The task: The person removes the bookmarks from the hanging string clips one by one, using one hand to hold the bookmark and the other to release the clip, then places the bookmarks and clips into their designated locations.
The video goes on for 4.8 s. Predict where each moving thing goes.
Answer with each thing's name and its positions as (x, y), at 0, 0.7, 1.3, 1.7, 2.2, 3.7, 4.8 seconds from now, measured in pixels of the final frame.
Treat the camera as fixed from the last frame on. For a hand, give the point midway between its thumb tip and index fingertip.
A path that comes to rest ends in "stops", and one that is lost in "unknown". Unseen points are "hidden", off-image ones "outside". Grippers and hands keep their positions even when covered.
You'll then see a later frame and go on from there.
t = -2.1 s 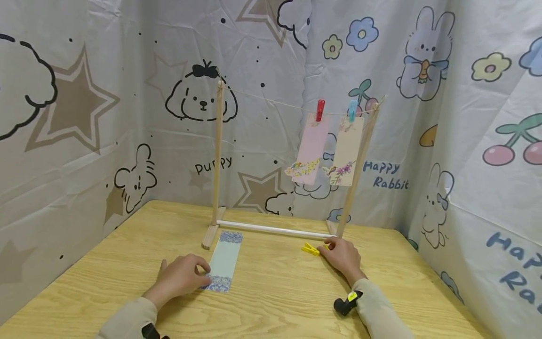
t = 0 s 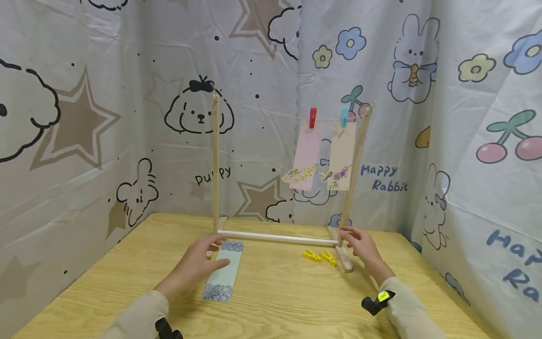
left hand: (231, 247) (238, 231) (241, 228) (248, 225) (256, 214) (269, 210) (275, 204)
right hand: (339, 228) (341, 215) (348, 207) (345, 205) (350, 201) (337, 185) (334, 174)

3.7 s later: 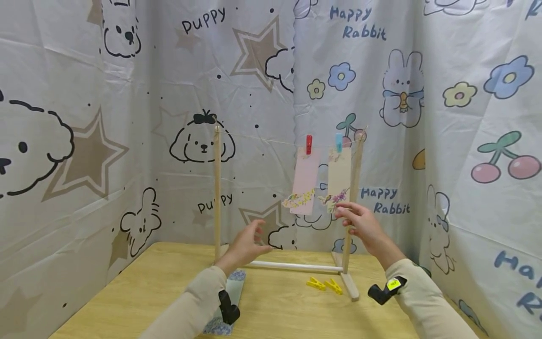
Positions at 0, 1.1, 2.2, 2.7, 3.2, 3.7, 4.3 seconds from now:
left hand: (269, 233) (275, 226) (280, 209) (281, 203) (286, 200) (285, 197) (288, 200)
right hand: (336, 206) (332, 194) (328, 180) (324, 170) (324, 153) (317, 137) (308, 138)

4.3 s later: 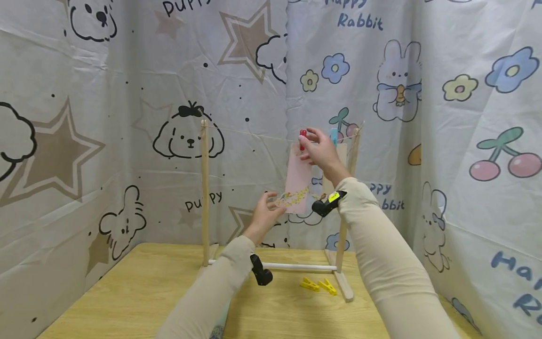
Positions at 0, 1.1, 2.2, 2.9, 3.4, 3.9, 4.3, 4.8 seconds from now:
red clothespin: (302, 139) (306, 143) (305, 143) (307, 141) (310, 136) stops
right hand: (302, 133) (301, 137) (304, 136) (309, 135) (315, 131) stops

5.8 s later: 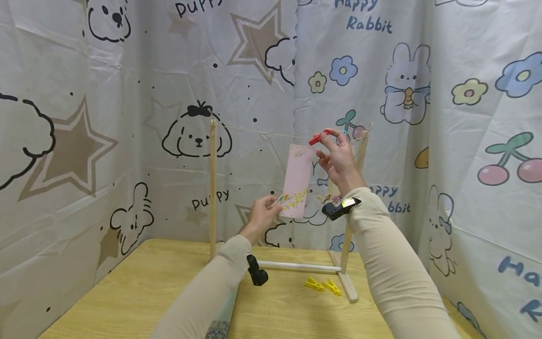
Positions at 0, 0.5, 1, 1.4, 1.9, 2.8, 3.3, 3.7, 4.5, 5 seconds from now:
pink floral bookmark: (296, 181) (294, 183) (293, 182) (292, 181) (290, 183) (290, 187) (287, 186) (287, 190) (283, 196) (283, 198)
red clothespin: (317, 138) (316, 144) (314, 148) (313, 151) (312, 155) (312, 162) (313, 167) (314, 172) (315, 182) (315, 185)
left hand: (282, 203) (279, 204) (278, 204) (277, 204) (275, 206) (275, 211) (273, 212) (271, 215) (267, 221) (267, 224)
right hand: (323, 133) (321, 137) (319, 141) (318, 143) (315, 148) (314, 153) (314, 157) (315, 163) (314, 173) (315, 175)

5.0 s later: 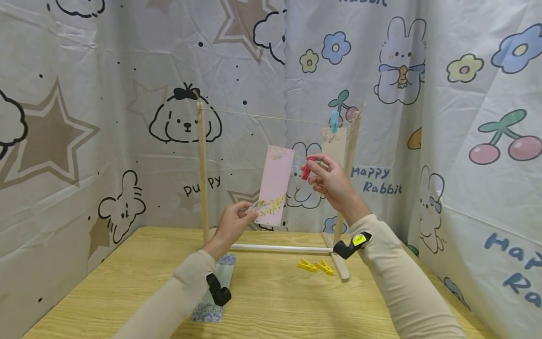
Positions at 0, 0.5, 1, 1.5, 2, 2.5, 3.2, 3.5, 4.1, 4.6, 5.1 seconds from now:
pink floral bookmark: (274, 185) (273, 187) (271, 189) (269, 193) (268, 198) (264, 201) (255, 207) (256, 209) (253, 213) (252, 214) (250, 221)
red clothespin: (307, 170) (306, 173) (306, 174) (306, 178) (304, 183) (304, 186) (301, 194) (301, 195) (300, 203) (299, 208) (301, 214)
left hand: (258, 210) (257, 212) (255, 214) (253, 218) (252, 223) (249, 227) (243, 231) (243, 233) (238, 237) (234, 238) (232, 244)
right hand: (306, 161) (306, 164) (305, 165) (305, 168) (304, 173) (303, 177) (300, 184) (300, 187) (299, 194) (297, 198) (299, 205)

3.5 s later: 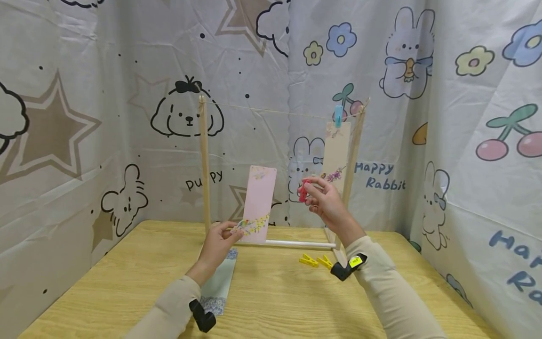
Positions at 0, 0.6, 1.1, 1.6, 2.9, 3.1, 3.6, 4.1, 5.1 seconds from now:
pink floral bookmark: (258, 204) (255, 209) (254, 210) (252, 216) (244, 238) (240, 242) (231, 252) (228, 258) (225, 274)
red clothespin: (303, 191) (303, 199) (301, 203) (304, 210) (309, 239) (308, 248) (308, 260) (312, 265) (311, 273)
left hand: (244, 228) (240, 232) (236, 233) (234, 239) (226, 257) (222, 261) (213, 272) (210, 277) (211, 283)
right hand: (303, 183) (302, 190) (300, 194) (301, 200) (305, 228) (304, 237) (303, 249) (305, 253) (303, 259)

